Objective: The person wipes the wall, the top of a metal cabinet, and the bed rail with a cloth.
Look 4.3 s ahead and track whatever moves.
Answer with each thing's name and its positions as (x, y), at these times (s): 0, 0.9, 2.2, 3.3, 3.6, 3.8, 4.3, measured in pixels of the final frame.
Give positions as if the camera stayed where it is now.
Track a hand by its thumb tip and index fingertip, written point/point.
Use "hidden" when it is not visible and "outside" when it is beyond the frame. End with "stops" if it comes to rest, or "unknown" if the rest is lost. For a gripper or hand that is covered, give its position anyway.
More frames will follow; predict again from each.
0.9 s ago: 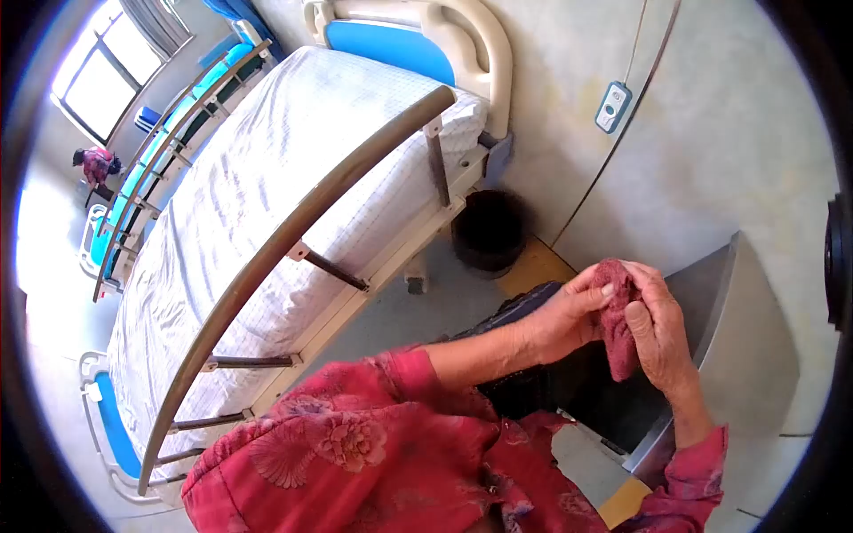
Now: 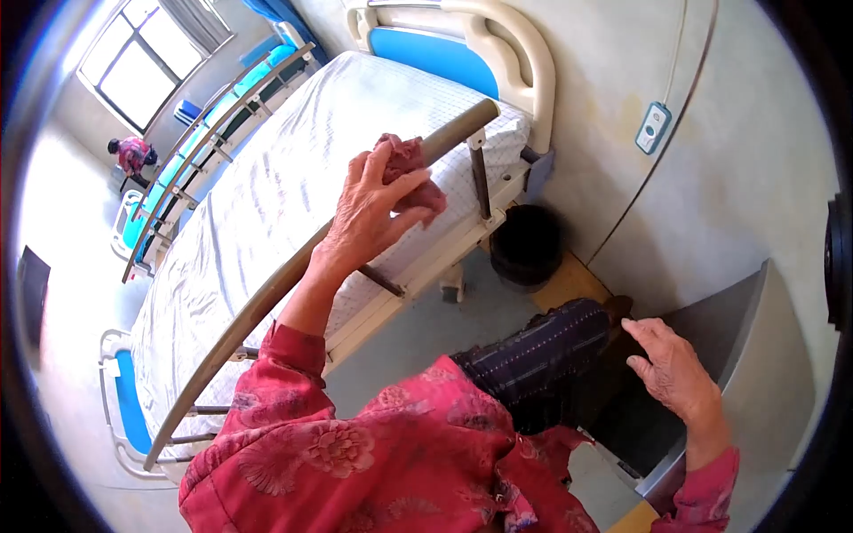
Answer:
red cleaning cloth: (409, 176) (463, 151) (343, 239) (229, 335) (298, 270) (355, 204) (371, 215)
left hand: (414, 207)/(420, 175) (464, 147)/(455, 134) (339, 262)/(326, 216) (215, 330)/(213, 322) (296, 272)/(276, 266) (378, 205)/(350, 200) (386, 223)/(363, 206)
right hand: (634, 364)/(631, 321) (629, 364)/(625, 331) (633, 374)/(628, 345) (636, 365)/(624, 340) (637, 364)/(624, 340) (629, 358)/(623, 336) (650, 365)/(639, 344)

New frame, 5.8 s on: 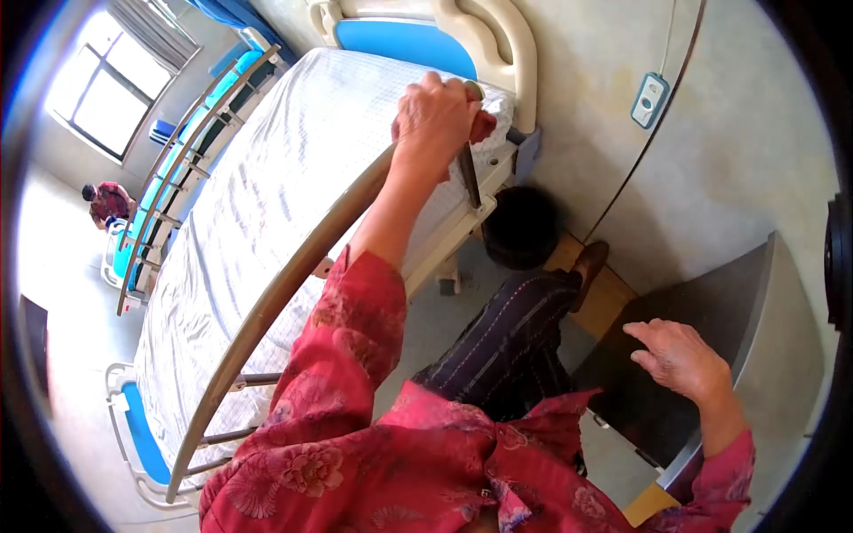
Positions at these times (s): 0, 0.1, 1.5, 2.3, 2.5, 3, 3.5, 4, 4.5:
red cleaning cloth: (477, 124) (486, 116) (445, 123) (331, 206) (313, 232) (283, 288) (336, 255) (444, 151) (474, 129)
left hand: (475, 104)/(450, 96) (484, 96)/(459, 87) (449, 135)/(435, 112) (343, 230)/(319, 201) (323, 252)/(298, 226) (286, 305)/(265, 282) (339, 246)/(327, 216) (457, 118)/(433, 105) (474, 180)/(494, 162)
right hand: (639, 358)/(635, 331) (638, 359)/(634, 332) (642, 347)/(635, 323) (641, 348)/(632, 322) (633, 370)/(620, 341) (655, 350)/(646, 322) (645, 353)/(641, 324) stops

